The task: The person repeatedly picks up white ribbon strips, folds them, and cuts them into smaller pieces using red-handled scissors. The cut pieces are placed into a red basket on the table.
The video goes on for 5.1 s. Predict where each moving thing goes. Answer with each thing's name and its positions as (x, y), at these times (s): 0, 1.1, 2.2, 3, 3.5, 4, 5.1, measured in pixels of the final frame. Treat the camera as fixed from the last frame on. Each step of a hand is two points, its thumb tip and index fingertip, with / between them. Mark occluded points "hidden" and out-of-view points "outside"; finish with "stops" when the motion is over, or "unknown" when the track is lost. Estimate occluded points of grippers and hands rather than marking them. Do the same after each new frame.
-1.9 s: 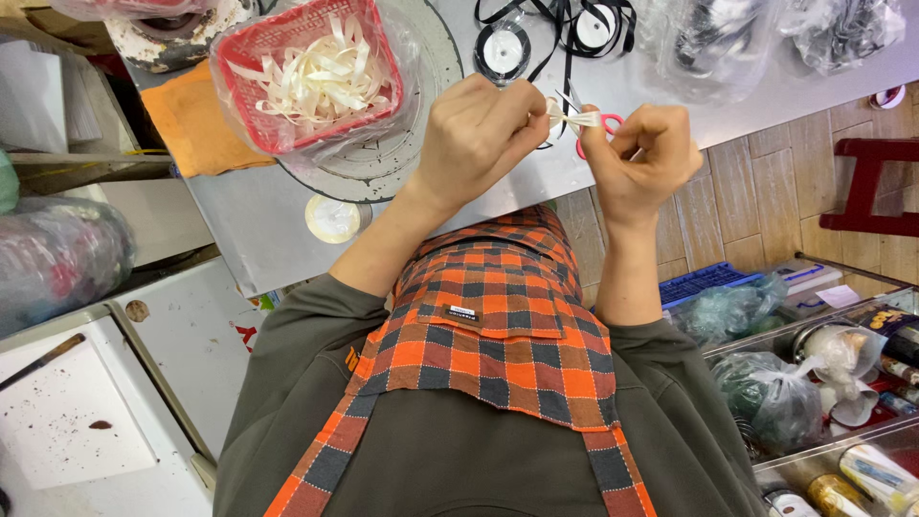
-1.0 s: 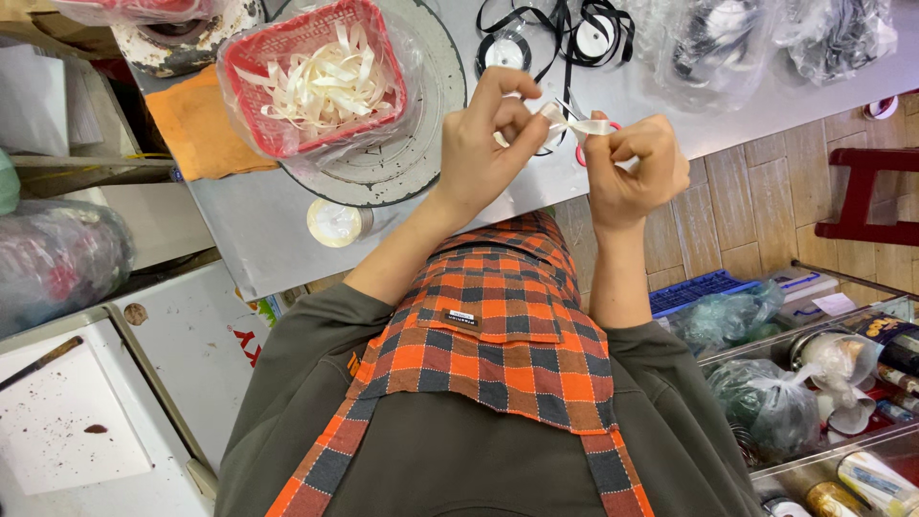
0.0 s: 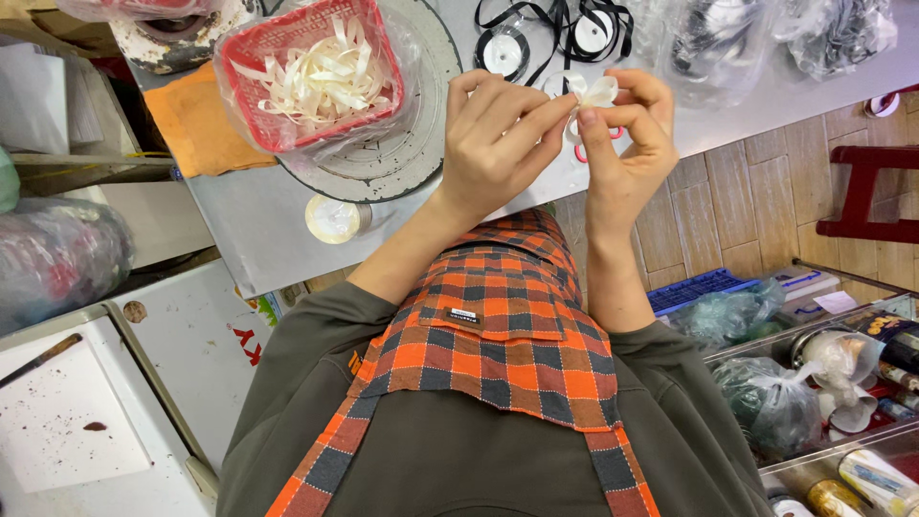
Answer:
red-handled scissors: (589, 135) (589, 135) (599, 142) (566, 173) (566, 172) (566, 172) (587, 121)
white ribbon bow: (586, 96) (599, 102) (562, 65) (551, 71) (547, 64) (561, 78) (325, 61)
left hand: (563, 112)/(567, 97) (571, 141)/(566, 92) (552, 135)/(566, 80) (529, 146)/(549, 96) (527, 143)/(545, 95) (532, 155)/(556, 108) (355, 44)/(347, 25)
right hand: (582, 113)/(583, 121) (604, 107)/(620, 99) (601, 158)/(607, 140) (560, 216)/(552, 171) (558, 213)/(569, 184) (561, 222)/(562, 182) (598, 151)/(626, 106)

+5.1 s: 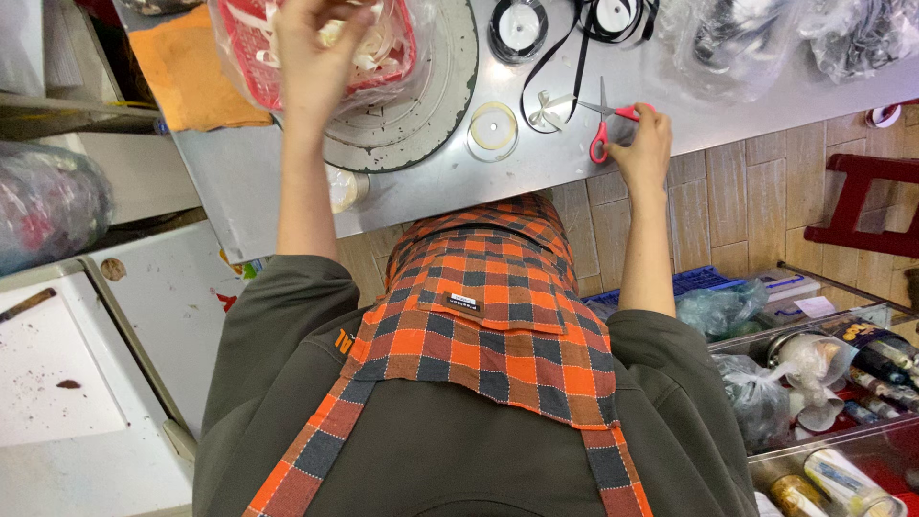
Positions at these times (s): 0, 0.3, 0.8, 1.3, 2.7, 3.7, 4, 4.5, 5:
white ribbon bow: hidden (548, 114) (523, 107) (586, 102) (606, 142) (625, 120) (617, 123) (588, 134) (587, 138)
left hand: (369, 14)/outside (348, 45)/(316, 22) (509, 100)/(500, 87) (552, 63)/(534, 79) (563, 143)/(596, 133) (586, 129)/(604, 114) (592, 146)/(604, 124) (576, 161)/(592, 129) (577, 166)/(599, 133)
right hand: (606, 148)/(639, 104) (538, 136)/(552, 129) (535, 119)/(551, 114) (637, 128)/(615, 134) (670, 155)/(665, 159) (645, 131)/(640, 123) (624, 114)/(612, 116) (592, 137)/(586, 124) (587, 148)/(580, 128)

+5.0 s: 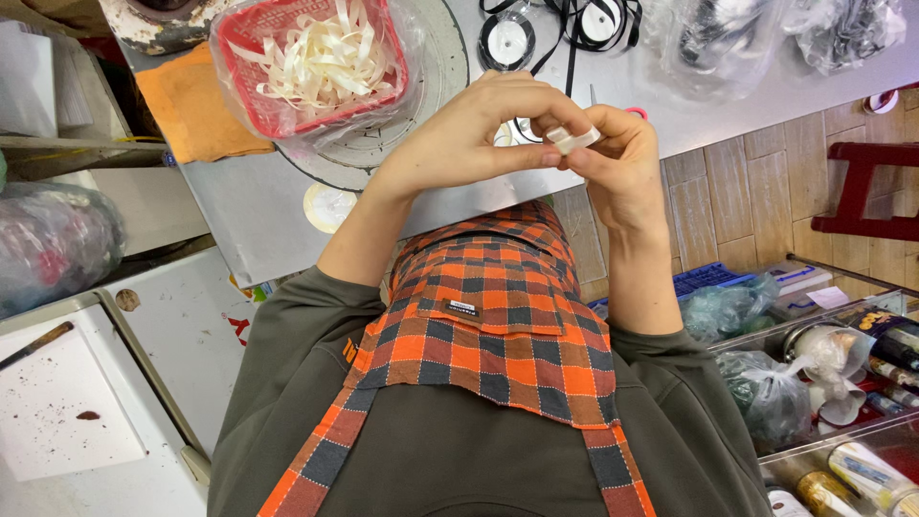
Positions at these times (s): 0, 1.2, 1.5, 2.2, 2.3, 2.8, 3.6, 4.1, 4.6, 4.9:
white ribbon bow: (573, 139) (587, 144) (585, 137) (570, 118) (557, 113) (584, 121) (569, 126) (575, 124) (590, 130) (601, 135)
left hand: (564, 167)/(583, 134) (566, 137)/(541, 106) (574, 144)/(575, 105) (566, 132)/(555, 70) (575, 139)/(555, 66) (568, 140)/(557, 65) (541, 113)/(565, 95) (554, 100)/(559, 86) (564, 108)/(576, 83) (574, 122)/(592, 101)
right hand: (574, 150)/(567, 130) (581, 141)/(604, 133) (589, 135)/(616, 134) (616, 137)/(631, 133) (610, 136)/(627, 132) (585, 127)/(592, 109) (568, 128)/(578, 120) (577, 141)/(590, 119) (624, 130)/(621, 113) (635, 99)/(621, 84)

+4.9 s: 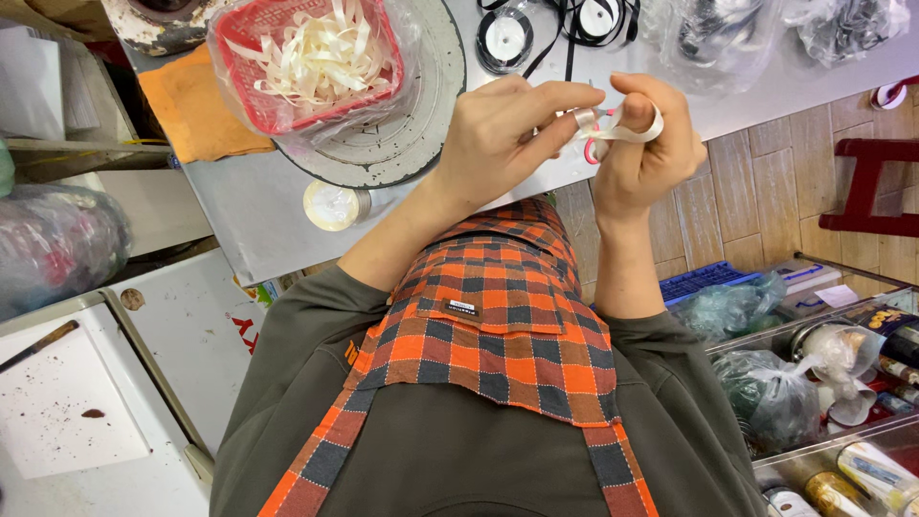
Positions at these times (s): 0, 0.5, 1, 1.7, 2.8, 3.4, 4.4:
white ribbon bow: (602, 131) (595, 112) (599, 118) (616, 119) (578, 110) (576, 110) (586, 122)
left hand: (575, 118)/(592, 96) (562, 117)/(547, 69) (577, 143)/(563, 57) (564, 159)/(545, 73) (555, 101)/(574, 78) (548, 100)/(529, 109) (555, 129)/(569, 92)
right hand: (636, 93)/(622, 78) (659, 89)/(655, 66) (657, 69)/(655, 44) (659, 69)/(692, 66) (596, 85)/(605, 84) (598, 94)/(626, 119) (605, 102)/(643, 101)

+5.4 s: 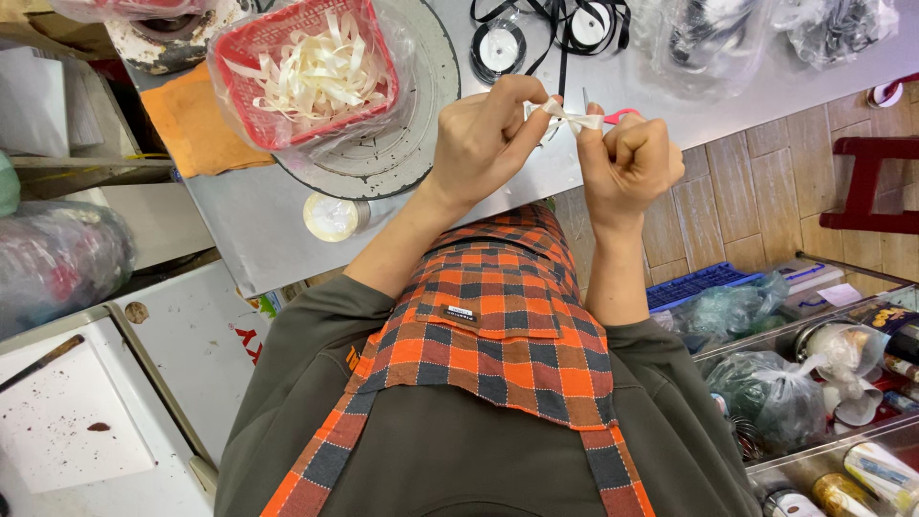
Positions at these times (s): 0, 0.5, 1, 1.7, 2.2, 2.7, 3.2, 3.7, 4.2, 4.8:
red-handled scissors: (596, 119) (596, 119) (596, 119) (596, 119) (596, 119) (594, 121) (597, 139) (603, 149) (571, 167) (577, 161)
white ribbon bow: (569, 118) (565, 124) (569, 119) (551, 128) (587, 115) (567, 90) (571, 81) (564, 79) (563, 87) (542, 107)
left hand: (544, 105)/(536, 97) (549, 116)/(540, 107) (545, 112)/(538, 85) (541, 104)/(530, 66) (562, 152)/(560, 105) (550, 129)/(531, 113) (550, 132)/(568, 92) (546, 136)/(568, 89) (544, 143)/(570, 98) (536, 138)/(552, 82)
right hand: (587, 109)/(619, 156) (582, 109)/(620, 152) (580, 114)/(603, 134) (569, 151)/(588, 94) (592, 117)/(599, 113) (593, 142)/(619, 105) (590, 163)/(618, 142) (595, 173)/(601, 153) (568, 227)/(549, 178) (564, 209)/(564, 174)

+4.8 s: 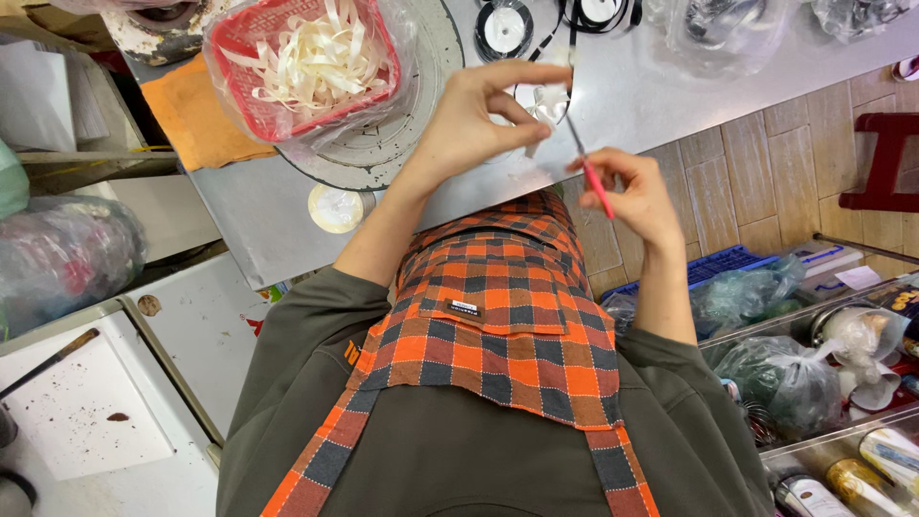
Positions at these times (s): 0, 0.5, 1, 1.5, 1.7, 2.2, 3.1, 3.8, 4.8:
red-handled scissors: (584, 162) (600, 125) (598, 134) (598, 134) (598, 134) (598, 134) hidden hidden hidden
white ribbon bow: (549, 101) (433, 24) hidden hidden hidden hidden hidden hidden hidden
white ribbon strip: hidden hidden (514, 159) (516, 137) (557, 125) (613, 105) (615, 105) (610, 130) (592, 136)
left hand: (542, 132)/(559, 75) (436, 74)/(422, 20) (326, 89)/(301, 81) (512, 131)/(512, 111) (524, 113)/(513, 123) (571, 103)/(557, 109) (587, 123)/(604, 98) (590, 148)/(609, 125) (580, 149)/(604, 122)
right hand: (571, 204)/(571, 168) (604, 151)/(630, 116) (524, 157)/(541, 146) (528, 146)/(537, 141) (575, 137)/(577, 130) (656, 107)/(643, 119) (636, 126)/(640, 111) (613, 114)/(601, 117) (604, 133)/(586, 130)

